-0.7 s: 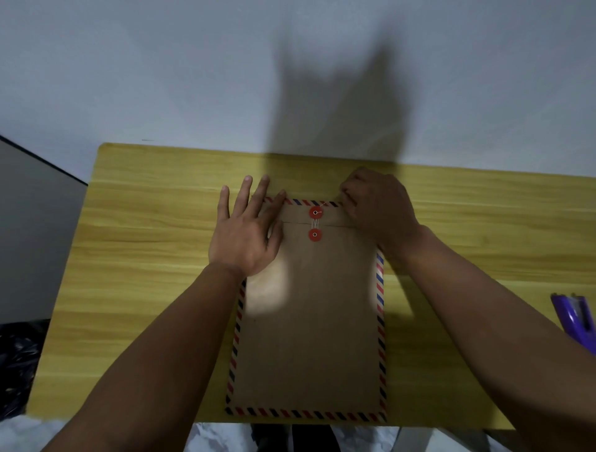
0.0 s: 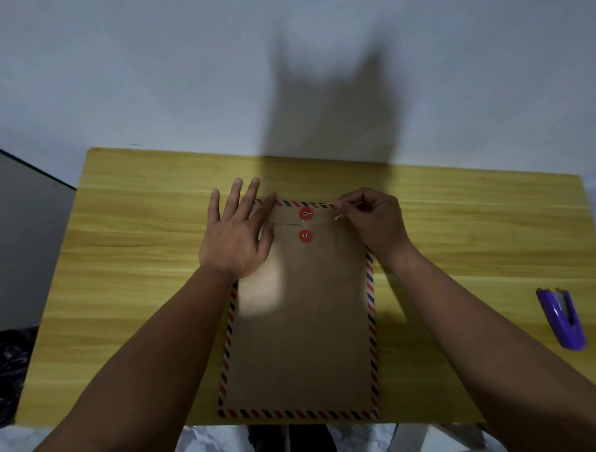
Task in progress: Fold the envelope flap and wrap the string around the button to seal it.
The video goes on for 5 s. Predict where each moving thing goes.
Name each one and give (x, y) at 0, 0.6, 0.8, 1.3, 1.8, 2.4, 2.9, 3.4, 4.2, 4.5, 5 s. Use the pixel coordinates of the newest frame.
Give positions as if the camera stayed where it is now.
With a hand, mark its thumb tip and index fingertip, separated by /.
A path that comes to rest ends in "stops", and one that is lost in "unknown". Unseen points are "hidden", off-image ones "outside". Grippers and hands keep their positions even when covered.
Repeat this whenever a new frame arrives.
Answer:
brown airmail envelope with string closure: (302, 304) (302, 304) (302, 305) (302, 306) (301, 306) (308, 311) (304, 361) outside (371, 383) (365, 327) (338, 264)
left hand: (268, 222)/(269, 192) (269, 222)/(269, 192) (268, 222)/(269, 192) (267, 223)/(269, 193) (262, 230)/(269, 192) (277, 232)/(270, 197) (374, 344)/(316, 246) (265, 344)/(303, 394) (249, 348)/(235, 284) (285, 293)/(273, 264) (328, 295)/(306, 236)
right hand: (341, 207)/(338, 208) (332, 233)/(333, 238) (322, 240)/(322, 245) (299, 259)/(298, 249) (286, 261)/(286, 256) (363, 248)/(384, 220) (371, 262)/(364, 268) unknown

